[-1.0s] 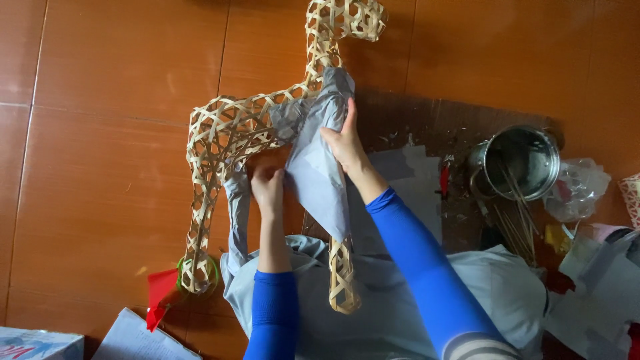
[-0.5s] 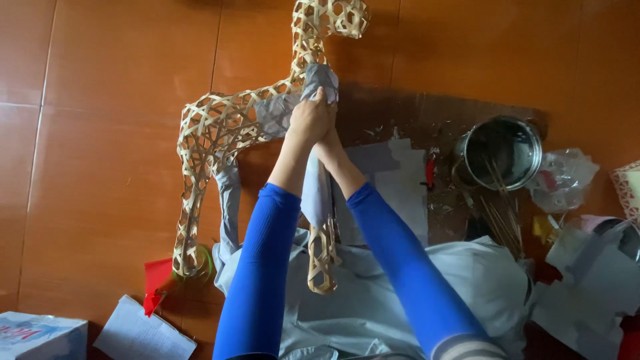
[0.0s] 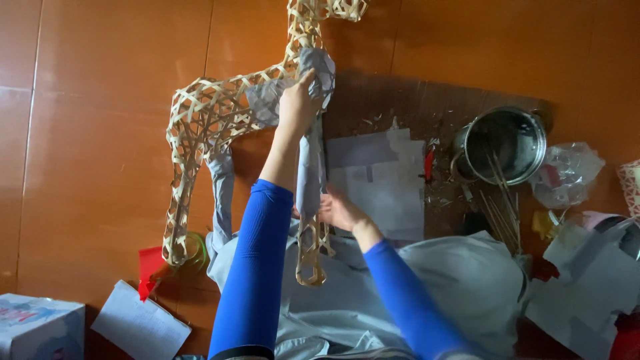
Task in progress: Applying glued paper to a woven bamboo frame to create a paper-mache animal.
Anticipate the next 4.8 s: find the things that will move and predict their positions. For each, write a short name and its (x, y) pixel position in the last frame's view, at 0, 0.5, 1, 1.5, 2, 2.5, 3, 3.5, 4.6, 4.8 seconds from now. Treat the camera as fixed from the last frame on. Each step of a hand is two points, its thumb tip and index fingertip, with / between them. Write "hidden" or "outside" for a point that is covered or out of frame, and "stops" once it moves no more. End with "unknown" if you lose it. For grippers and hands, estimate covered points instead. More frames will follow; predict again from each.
woven bamboo animal frame: (250, 105) (241, 103) (252, 99) (248, 103) (237, 120) (221, 142) (254, 116) (296, 73) (333, 74) (334, 74)
glued grey paper wrap: (311, 160) (308, 156) (320, 125) (314, 117) (304, 115) (289, 166) (322, 143) (391, 72) (439, 84) (443, 83)
left hand: (321, 97)/(313, 66) (320, 95)/(305, 68) (320, 153)/(315, 148) (314, 160)/(327, 163) (326, 131)/(314, 124) (260, 177)/(242, 159) (183, 202)/(196, 192) (301, 184)/(310, 180) (323, 161)/(334, 165) (327, 163)/(339, 163)
right hand: (331, 184)/(302, 196) (338, 148)/(315, 137) (340, 136)/(322, 131) (292, 145)/(300, 125) (311, 200)/(297, 209) (317, 215)/(290, 225) (346, 236)/(335, 228) (413, 182)/(406, 181) (370, 212)/(379, 205) (371, 211)/(381, 204)

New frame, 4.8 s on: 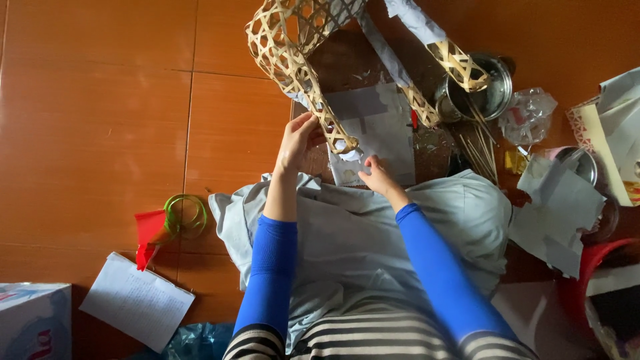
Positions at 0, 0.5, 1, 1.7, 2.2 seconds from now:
woven bamboo animal frame: (314, 22) (309, 22) (307, 21) (329, 16) (336, 9)
glued grey paper wrap: (417, 21) (407, 20) (400, 14) (420, 30) (407, 0)
left hand: (314, 115)/(325, 115) (304, 115)/(317, 113) (295, 95)/(301, 103) (297, 99)/(302, 95) (300, 85)/(312, 79)
right hand: (359, 172)/(368, 163) (360, 173)/(368, 166) (359, 175)/(367, 168) (353, 172)/(360, 166) (341, 157)/(346, 157)

